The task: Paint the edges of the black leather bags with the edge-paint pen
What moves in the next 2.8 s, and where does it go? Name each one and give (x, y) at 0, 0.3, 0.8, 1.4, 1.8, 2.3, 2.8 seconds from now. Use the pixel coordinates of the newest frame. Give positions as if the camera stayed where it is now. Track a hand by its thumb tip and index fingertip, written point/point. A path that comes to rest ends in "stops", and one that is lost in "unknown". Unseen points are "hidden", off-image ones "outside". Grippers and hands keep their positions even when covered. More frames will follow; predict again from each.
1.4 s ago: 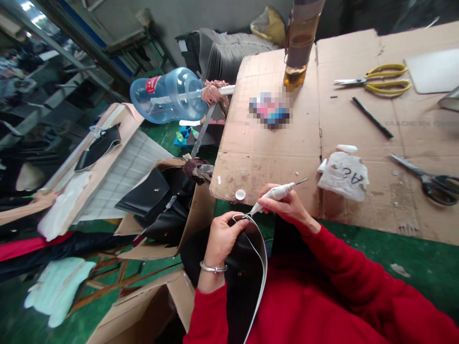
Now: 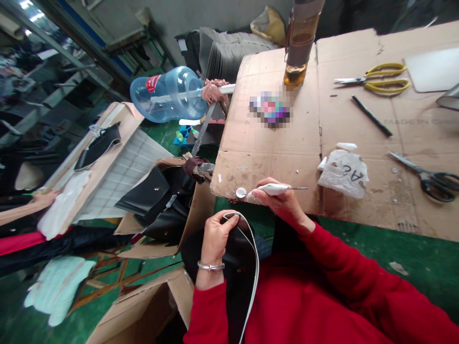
white edge-paint pen: (274, 189) (270, 192) (276, 187) (274, 193) (273, 194) (274, 202) (285, 187)
black leather bag with cream lining: (240, 277) (239, 278) (240, 281) (247, 279) (250, 281) (249, 281) (247, 285)
left hand: (241, 216)/(240, 214) (236, 218)/(235, 216) (239, 223)/(239, 221) (246, 224)/(245, 221) (249, 222)/(249, 222) (246, 221)/(244, 219) (242, 222)/(240, 220)
right hand: (254, 193)/(257, 194) (250, 197)/(252, 195) (257, 192)/(259, 191) (257, 205)/(259, 207) (256, 207)/(259, 208) (256, 219)/(257, 215) (266, 191)/(265, 192)

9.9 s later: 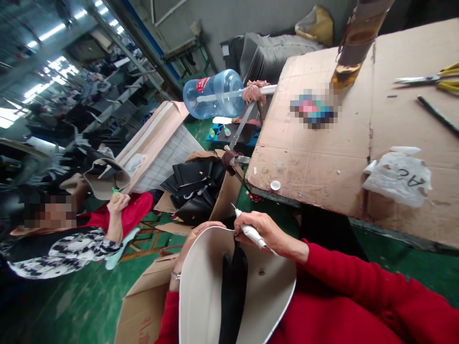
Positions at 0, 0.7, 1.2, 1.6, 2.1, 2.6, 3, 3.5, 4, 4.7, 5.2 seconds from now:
white edge-paint pen: (251, 232) (252, 230) (252, 231) (255, 224) (297, 203) (307, 185) (301, 188) (318, 182) (318, 185) (315, 184) (318, 180)
black leather bag with cream lining: (233, 287) (247, 283) (246, 282) (249, 280) (263, 254) (277, 244) (277, 244) (280, 250) (284, 254) (289, 253) (280, 253)
left hand: (214, 226)/(218, 226) (242, 240)/(241, 221) (237, 237)/(238, 226) (240, 231)/(242, 229) (251, 218)/(249, 221) (271, 202)/(269, 206) (275, 206)/(272, 205) (282, 210)/(281, 212) (287, 213)/(286, 214) (291, 214)/(290, 220) (273, 207)/(272, 209)
right hand: (237, 238)/(239, 235) (238, 232)/(239, 229) (234, 234)/(238, 229) (242, 230)/(244, 222) (274, 205)/(269, 188) (288, 186)/(290, 185) (285, 189)/(287, 188) (299, 185)/(297, 189) (301, 193)/(300, 197) (298, 191)/(299, 199) (298, 182)/(297, 184)

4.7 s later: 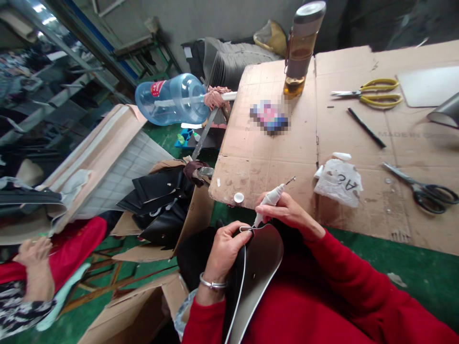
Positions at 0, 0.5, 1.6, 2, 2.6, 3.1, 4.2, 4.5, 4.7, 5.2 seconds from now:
white edge-paint pen: (272, 199) (275, 193) (272, 198) (272, 202) (270, 208) (282, 199) (253, 235) (216, 246) (192, 246) (171, 261)
black leather bag with cream lining: (251, 279) (243, 279) (241, 278) (244, 279) (246, 281) (238, 283) (122, 326) (117, 322) (106, 332) (122, 332)
left hand: (253, 232)/(253, 237) (236, 226)/(236, 227) (237, 223)/(234, 224) (239, 223)/(237, 225) (241, 221)/(238, 223) (226, 225)/(223, 224) outside outside outside outside
right hand: (256, 209)/(259, 215) (257, 198)/(257, 198) (254, 206)/(253, 203) (254, 215)/(253, 212) (253, 225)/(250, 217) (263, 205)/(258, 199) (231, 239)/(230, 232) (199, 252)/(200, 240) (174, 257)/(175, 243) (167, 285)/(157, 262)

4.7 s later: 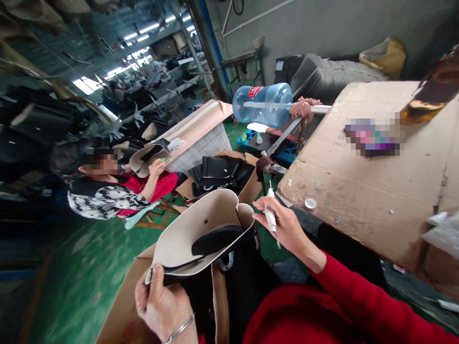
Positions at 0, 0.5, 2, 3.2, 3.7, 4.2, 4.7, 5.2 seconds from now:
white edge-paint pen: (270, 216) (242, 220) (264, 228) (273, 223) (280, 227) (278, 227) (280, 227) (336, 222)
black leather bag with cream lining: (203, 239) (203, 248) (216, 235) (257, 286) (250, 282) (271, 290) (274, 291) (276, 281)
left hand: (162, 264)/(155, 270) (160, 272)/(155, 277) (154, 208)/(166, 207) unknown
right hand: (254, 217)/(256, 207) (233, 236)/(234, 215) (252, 225)/(252, 224) (261, 230)/(262, 220) (264, 231)/(267, 225) (263, 227)/(270, 225) (266, 226)/(268, 221) (315, 217)/(309, 198)

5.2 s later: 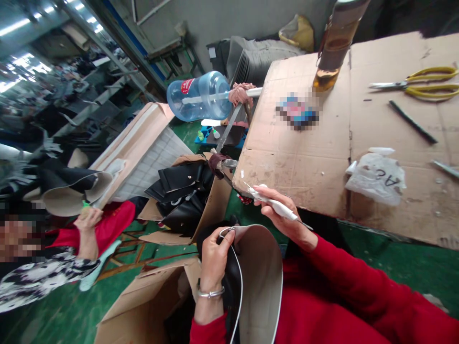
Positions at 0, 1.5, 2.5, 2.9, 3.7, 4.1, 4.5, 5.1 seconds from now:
white edge-paint pen: (280, 207) (307, 182) (300, 187) (303, 184) (293, 190) (296, 186) (304, 187) (301, 189)
black leather bag with cream lining: (247, 285) (269, 263) (272, 268) (274, 270) (267, 264) (268, 264) (268, 265) (270, 269)
left hand: (235, 230)/(235, 231) (272, 214)/(269, 213) (281, 218)/(280, 220) (277, 221)/(276, 222) (266, 211)/(260, 205) (267, 212)/(261, 205) (268, 212)/(262, 204) (272, 212)/(267, 204)
right hand: (261, 209)/(255, 191) (287, 186)/(287, 189) (283, 196)/(285, 204) (285, 192)/(287, 199) (274, 194)/(275, 190) (279, 189)/(278, 190) (286, 195)/(285, 199) (283, 198)/(285, 202)

